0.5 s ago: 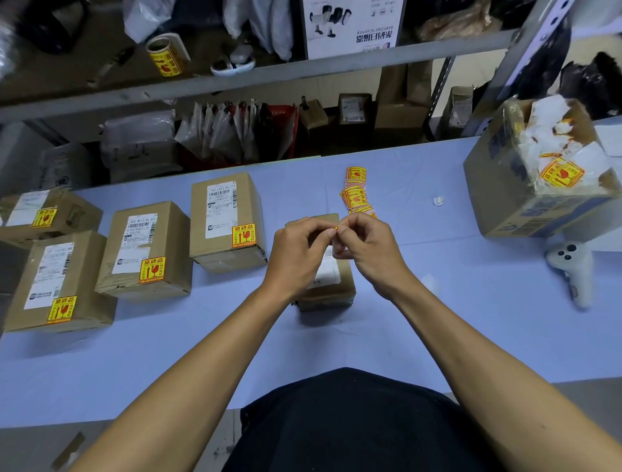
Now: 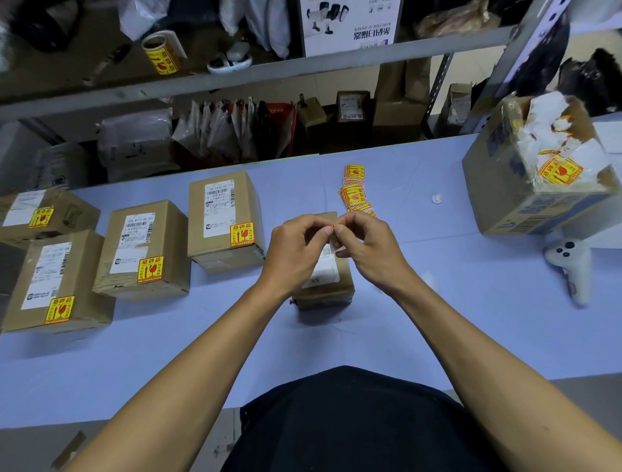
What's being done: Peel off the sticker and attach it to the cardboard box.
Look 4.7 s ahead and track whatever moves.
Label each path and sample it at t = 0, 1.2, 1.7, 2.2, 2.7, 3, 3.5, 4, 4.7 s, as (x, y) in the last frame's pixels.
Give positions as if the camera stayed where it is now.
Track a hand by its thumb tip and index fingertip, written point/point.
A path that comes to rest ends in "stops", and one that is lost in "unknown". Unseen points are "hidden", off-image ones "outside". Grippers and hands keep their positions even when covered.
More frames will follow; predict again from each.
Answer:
yellow and red fragile sticker: (334, 231) (335, 238) (340, 236) (336, 239) (330, 242) (337, 243) (330, 238) (342, 243) (341, 258)
white sticker backing paper: hidden hidden hidden (338, 239) (400, 293) (401, 288) hidden hidden hidden
left hand: (329, 227)/(335, 227) (330, 234)/(338, 233) (335, 232)/(346, 238) (329, 232)/(337, 239) (305, 240)/(315, 243) (313, 242)/(323, 245) (320, 245)/(324, 243) (328, 247)/(330, 247) (331, 258)/(329, 259)
right hand: (338, 226)/(334, 234) (335, 231)/(339, 236) (344, 229)/(347, 236) (342, 232)/(340, 240) (397, 273)/(396, 276) (406, 276)/(405, 269) (340, 254)/(339, 251) (352, 242)/(354, 239) (353, 251)/(352, 254)

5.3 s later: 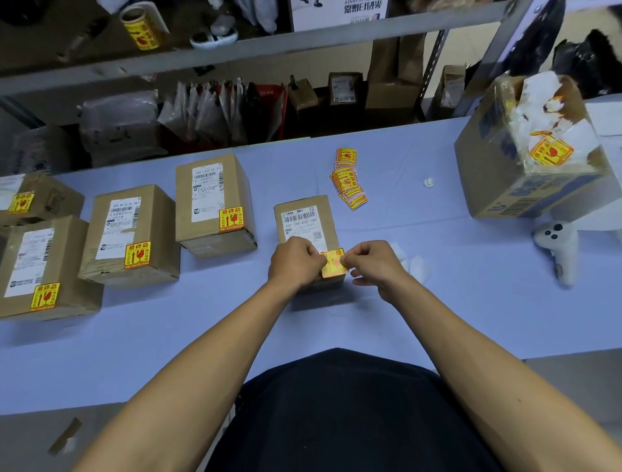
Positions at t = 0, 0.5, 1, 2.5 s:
yellow and red fragile sticker: (332, 263) (333, 263) (333, 263) (308, 210)
small cardboard box with white label: (309, 243) (309, 243) (307, 240) (275, 157)
left hand: (319, 258)/(319, 263) (313, 253)/(299, 259) (302, 256)/(294, 260) (279, 183)/(279, 180)
right hand: (343, 260)/(344, 263) (340, 253)/(346, 260) (319, 270)/(332, 257) (303, 183)/(300, 185)

